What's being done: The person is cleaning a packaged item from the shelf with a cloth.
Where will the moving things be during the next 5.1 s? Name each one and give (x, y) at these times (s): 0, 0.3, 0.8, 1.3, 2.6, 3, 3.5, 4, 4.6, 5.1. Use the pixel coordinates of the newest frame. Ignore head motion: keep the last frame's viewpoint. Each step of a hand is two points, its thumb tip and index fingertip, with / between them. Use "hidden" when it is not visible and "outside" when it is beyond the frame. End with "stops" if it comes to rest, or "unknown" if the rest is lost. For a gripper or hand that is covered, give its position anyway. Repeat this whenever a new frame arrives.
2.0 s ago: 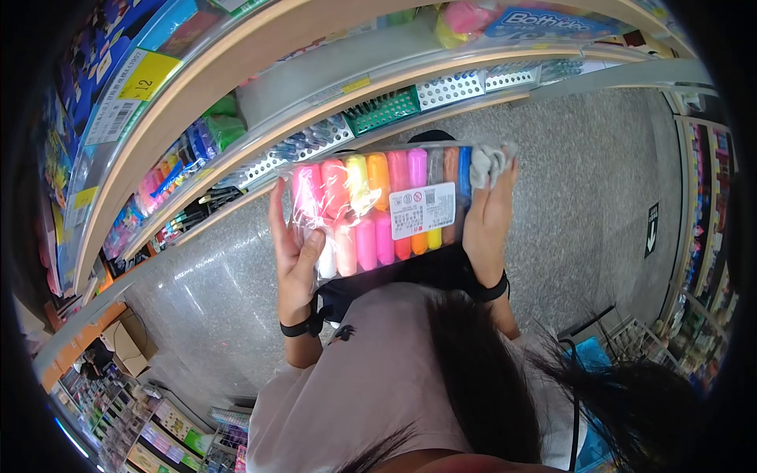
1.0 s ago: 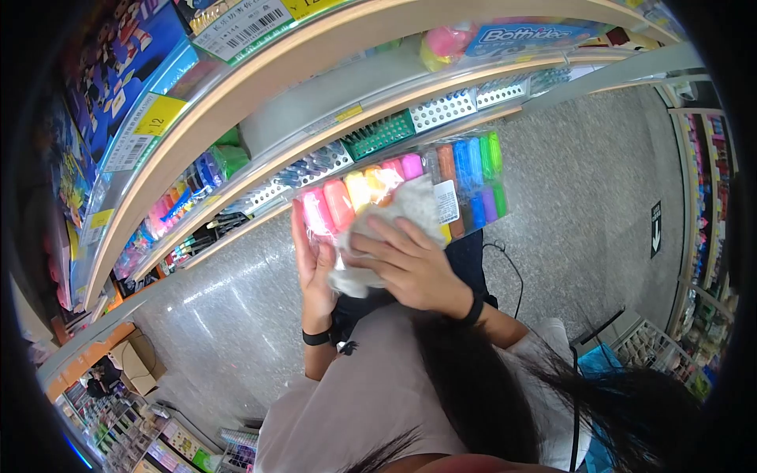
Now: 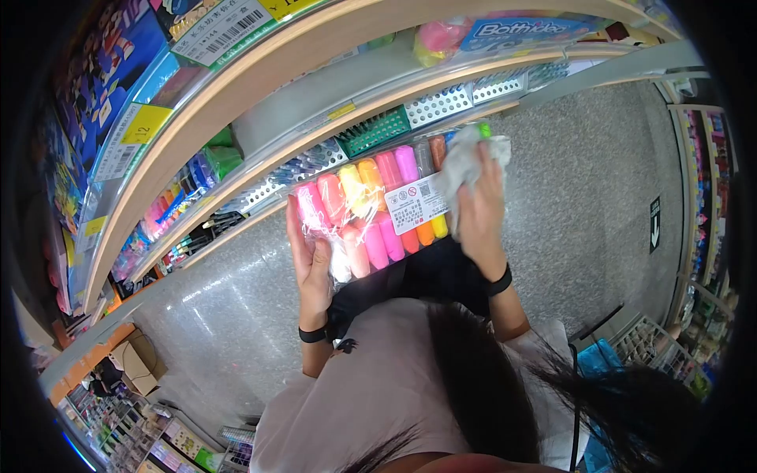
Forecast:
24-color clay pack with pink label: (399, 203) (404, 198) (400, 197) (404, 197) (335, 221) (313, 153) (313, 124) (302, 101) (303, 108) (307, 103)
gray cleaning cloth: (470, 169) (372, 200) (414, 170) (531, 165) (548, 264) (494, 194) (442, 124) (430, 120) (403, 99) (395, 97)
left hand: (323, 232)/(289, 192) (323, 231)/(291, 190) (321, 224)/(293, 186) (329, 232)/(293, 190) (220, 289)/(195, 243) (229, 240)/(200, 213) (235, 216)/(206, 187) (214, 188)/(191, 161) (218, 172)/(191, 148) (222, 170)/(183, 157)
right hand: (445, 191)/(446, 160) (357, 239)/(353, 207) (395, 206)/(395, 179) (543, 157)/(527, 153) (485, 247)/(504, 161) (462, 145)/(477, 103) (445, 108)/(460, 53) (421, 114)/(436, 45) (416, 101)/(422, 32) (429, 104)/(424, 42)

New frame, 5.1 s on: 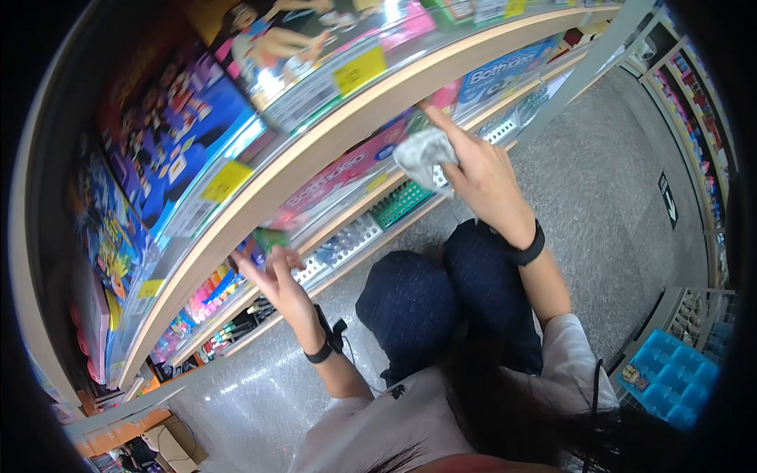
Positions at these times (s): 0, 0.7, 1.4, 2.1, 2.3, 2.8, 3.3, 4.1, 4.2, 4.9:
24-color clay pack with pink label: (349, 175) (367, 158) stops
36-color clay pack with blue label: (499, 76) (499, 76) (499, 76) (501, 77) (500, 79) (501, 79) (505, 73) (511, 79) (511, 79) (510, 97)
gray cleaning cloth: (425, 156) (589, 103) (576, 51) (566, 52) (560, 56) (561, 59) (561, 73) (568, 83) (568, 85) (581, 88)
left hand: (277, 243)/(235, 234) (459, 151)/(467, 125) (470, 84)/(471, 70) (471, 92)/(425, 75) (465, 90)/(434, 78) (464, 87)/(434, 77) (475, 86)/(428, 72) (471, 98)/(455, 88) (471, 102)/(455, 91) (471, 141)/(438, 93)
right hand: (452, 156)/(438, 104) (580, 115)/(579, 100) (577, 57)/(575, 40) (564, 37)/(563, 31) (562, 38)/(561, 32) (564, 40)/(562, 39) (570, 43)/(564, 52) (577, 55)/(570, 67) (576, 58)/(571, 69) (564, 79)/(575, 79)

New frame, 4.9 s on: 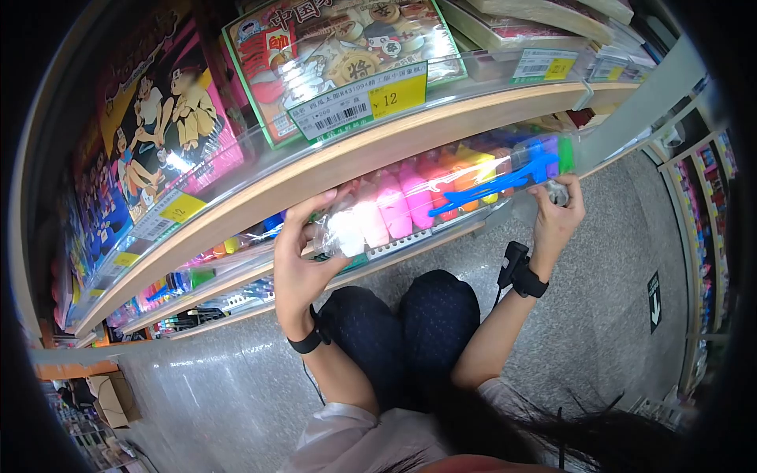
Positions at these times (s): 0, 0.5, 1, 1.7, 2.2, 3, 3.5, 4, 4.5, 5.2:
36-color clay pack with blue label: (447, 193) (460, 210) (462, 277) (404, 308) (401, 311) (398, 311) (391, 316) (393, 320) (396, 319) (400, 321)
gray cleaning cloth: (552, 193) (584, 219) (611, 245) (501, 244) (497, 240) (300, 312) (346, 302) (423, 268) (462, 251) (326, 384)
left hand: (360, 247)/(325, 193) (363, 263)/(359, 235) (300, 314)/(280, 287) (314, 305)/(315, 295) (355, 341)/(325, 309) (349, 352)/(321, 312) (338, 356)/(316, 316) (336, 355)/(319, 316) (337, 355)/(322, 317) (312, 344)/(315, 318)
right hand: (533, 177)/(548, 179) (565, 189)/(580, 183) (594, 235)/(614, 217) (489, 257)/(497, 233) (488, 267)/(485, 250) (343, 354)/(303, 331) (385, 343)/(345, 322) (426, 297)/(417, 263) (478, 279)/(460, 245) (365, 398)/(343, 395)

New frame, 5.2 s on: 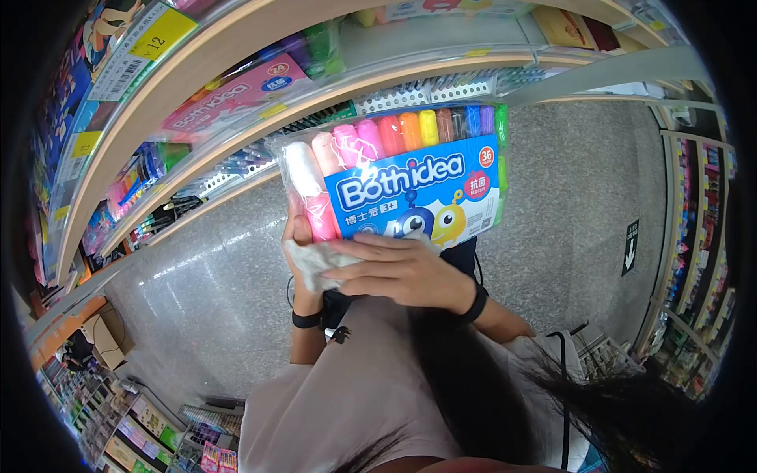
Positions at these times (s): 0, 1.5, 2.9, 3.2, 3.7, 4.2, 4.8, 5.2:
gray cleaning cloth: (322, 260) (318, 259) (468, 159) (500, 113) (400, 145) (342, 213) (426, 189) (448, 191)
left hand: (305, 213)/(305, 184) (292, 200)/(302, 177) (296, 205)/(301, 178) (298, 204)/(305, 178) (297, 204)/(301, 178) (297, 212)/(300, 186) (289, 202)/(307, 183) (294, 205)/(305, 180)
right hand: (366, 276)/(342, 273) (369, 281)/(342, 267) (460, 192)/(453, 161) (476, 158)/(483, 110) (432, 199)/(400, 160) (374, 254)/(344, 234) (422, 231)/(406, 208) (445, 237)/(429, 219)

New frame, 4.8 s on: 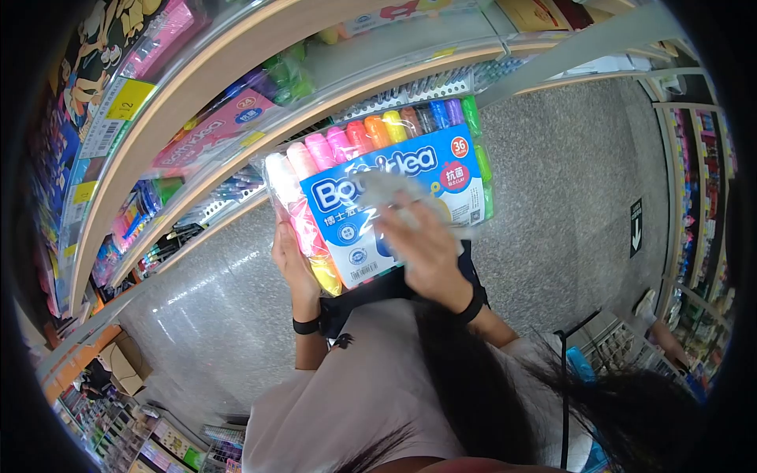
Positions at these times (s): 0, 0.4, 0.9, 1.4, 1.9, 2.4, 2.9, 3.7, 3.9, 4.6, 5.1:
36-color clay pack with blue label: (382, 194) (381, 197) (381, 199) (391, 207) (391, 220) (400, 225) (393, 219) (388, 239) (378, 240) (380, 222) (378, 205)
gray cleaning cloth: (400, 199) (425, 197) (505, 190) (507, 173) (518, 181) (541, 198) (536, 160) (515, 130) (445, 149) (532, 122) (566, 136)
left hand: (276, 224)/(292, 204) (279, 227)/(289, 202) (278, 230)/(280, 200) (306, 254)/(270, 205) (331, 306)/(211, 247) (342, 296)/(239, 247) (335, 291)/(238, 246) (355, 298)/(254, 260) (351, 298)/(248, 259) (341, 289)/(238, 250) (278, 278)/(218, 233)
right hand: (401, 240)/(382, 219) (427, 243)/(408, 227) (516, 187)/(503, 167) (502, 165)/(491, 150) (528, 162)/(519, 139) (615, 270)/(542, 206) (532, 170)/(552, 134) (503, 180)/(513, 130) (430, 228)/(432, 164) (514, 175)/(497, 127) (587, 170)/(573, 136)

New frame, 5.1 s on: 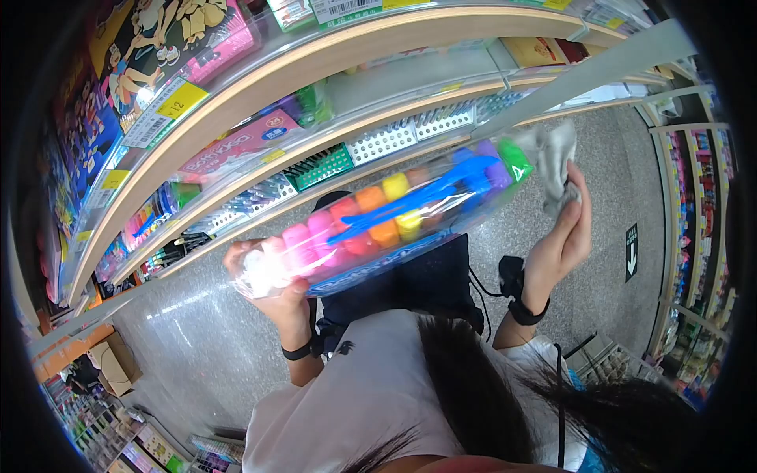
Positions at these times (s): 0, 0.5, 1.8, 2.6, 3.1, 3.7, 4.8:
36-color clay pack with blue label: (390, 221) (404, 235) (445, 215) (424, 214) (415, 202) (379, 220) (408, 229)
gray cleaning cloth: (555, 163) hidden (479, 177) (547, 120) (483, 107) (529, 204) (551, 194)
left hand: (300, 278)/(240, 237) (268, 299)/(239, 244) (373, 235)/(360, 209) (353, 221)/(333, 209) (396, 261)/(341, 209) (328, 263)/(222, 220) (364, 285)/(222, 218)
right hand: (572, 191)/(561, 163) (496, 246)/(534, 175) (410, 292)/(393, 246) (536, 199)/(539, 159) (505, 214)/(497, 198) (515, 198)/(521, 143) (509, 218)/(538, 164)

